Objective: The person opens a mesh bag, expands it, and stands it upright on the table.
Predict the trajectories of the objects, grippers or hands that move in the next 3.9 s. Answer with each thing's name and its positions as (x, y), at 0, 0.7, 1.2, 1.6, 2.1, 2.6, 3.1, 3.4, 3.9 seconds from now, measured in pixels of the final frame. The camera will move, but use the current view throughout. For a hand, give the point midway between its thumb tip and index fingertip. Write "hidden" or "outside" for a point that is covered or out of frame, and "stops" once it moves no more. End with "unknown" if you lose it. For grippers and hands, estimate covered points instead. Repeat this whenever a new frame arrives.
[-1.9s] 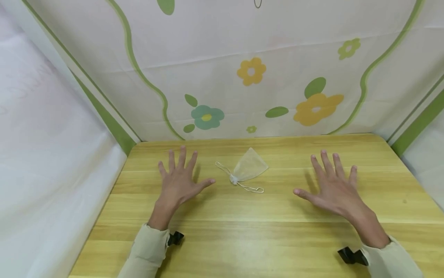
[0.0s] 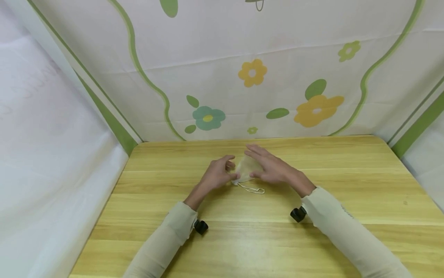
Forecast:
translucent white mesh drawstring bag: (247, 168) (249, 182) (249, 186) (252, 190) (255, 185) (256, 174) (258, 176) (261, 177) (257, 179)
left hand: (237, 167) (235, 167) (236, 172) (237, 178) (242, 178) (248, 166) (254, 167) stops
right hand: (248, 164) (255, 172) (248, 175) (254, 178) (260, 174) (262, 168) (264, 162) stops

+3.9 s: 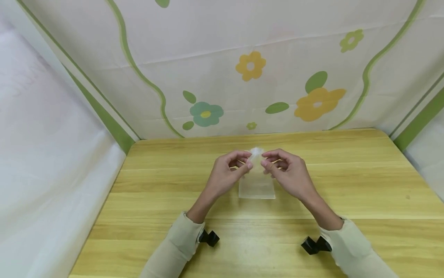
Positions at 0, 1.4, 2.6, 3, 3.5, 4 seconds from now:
translucent white mesh drawstring bag: (257, 176) (260, 180) (259, 181) (257, 183) (254, 181) (256, 187)
left hand: (253, 162) (246, 161) (245, 156) (247, 158) (246, 159) (250, 164)

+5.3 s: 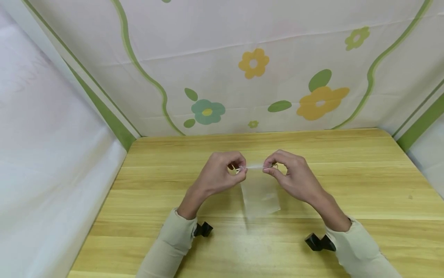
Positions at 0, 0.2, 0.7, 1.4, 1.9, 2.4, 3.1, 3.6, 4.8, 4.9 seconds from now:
translucent white mesh drawstring bag: (259, 191) (257, 189) (250, 189) (255, 190) (258, 185) (256, 183) (256, 189) (255, 181) stops

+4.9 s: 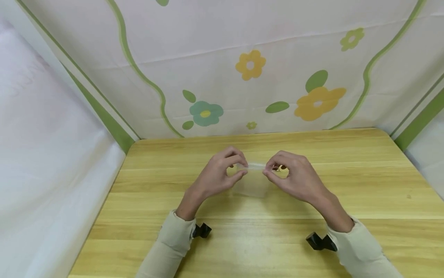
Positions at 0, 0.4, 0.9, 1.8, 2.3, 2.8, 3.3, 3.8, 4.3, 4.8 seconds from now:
translucent white mesh drawstring bag: (253, 181) (253, 189) (252, 182) (254, 191) (253, 181) (255, 186) (253, 180) stops
left hand: (247, 172) (244, 174) (248, 174) (243, 177) (248, 170) (245, 165) (244, 161) (241, 156) (240, 158) (244, 160)
right hand: (267, 174) (268, 177) (265, 174) (266, 178) (266, 171) (269, 165) (266, 162) stops

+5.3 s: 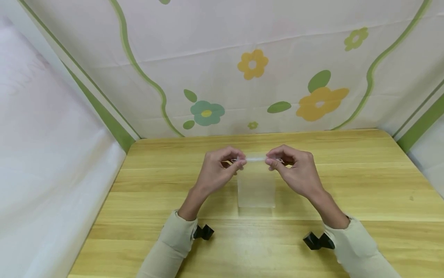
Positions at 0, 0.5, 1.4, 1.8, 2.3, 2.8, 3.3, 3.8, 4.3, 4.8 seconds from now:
translucent white mesh drawstring bag: (256, 183) (256, 170) (252, 164) (252, 172) (253, 178) (255, 180) (259, 171) (261, 160) (259, 159) (258, 167)
left hand: (246, 161) (244, 154) (241, 157) (248, 165) (254, 168) (254, 168) (249, 161) (243, 155) (239, 153) (242, 157)
right hand: (268, 160) (275, 151) (279, 147) (270, 157) (262, 170) (261, 173) (270, 163) (277, 153) (275, 155) (272, 159)

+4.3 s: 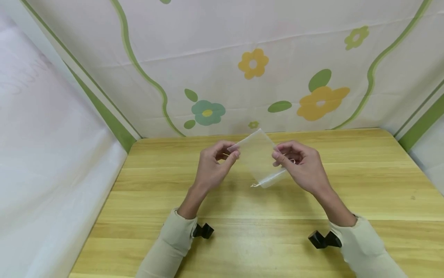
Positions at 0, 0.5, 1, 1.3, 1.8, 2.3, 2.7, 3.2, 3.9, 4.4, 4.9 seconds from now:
translucent white mesh drawstring bag: (259, 158) (258, 166) (258, 172) (257, 169) (254, 171) (255, 176) (255, 169) (259, 178) (255, 179) (256, 172) (256, 173)
left hand: (239, 152) (242, 156) (247, 161) (245, 158) (245, 157) (246, 160) (250, 162) (252, 165) (257, 168) (252, 163) (253, 164)
right hand: (275, 154) (272, 158) (271, 158) (273, 157) (270, 158) (268, 160) (270, 154) (270, 158) (265, 160) stops

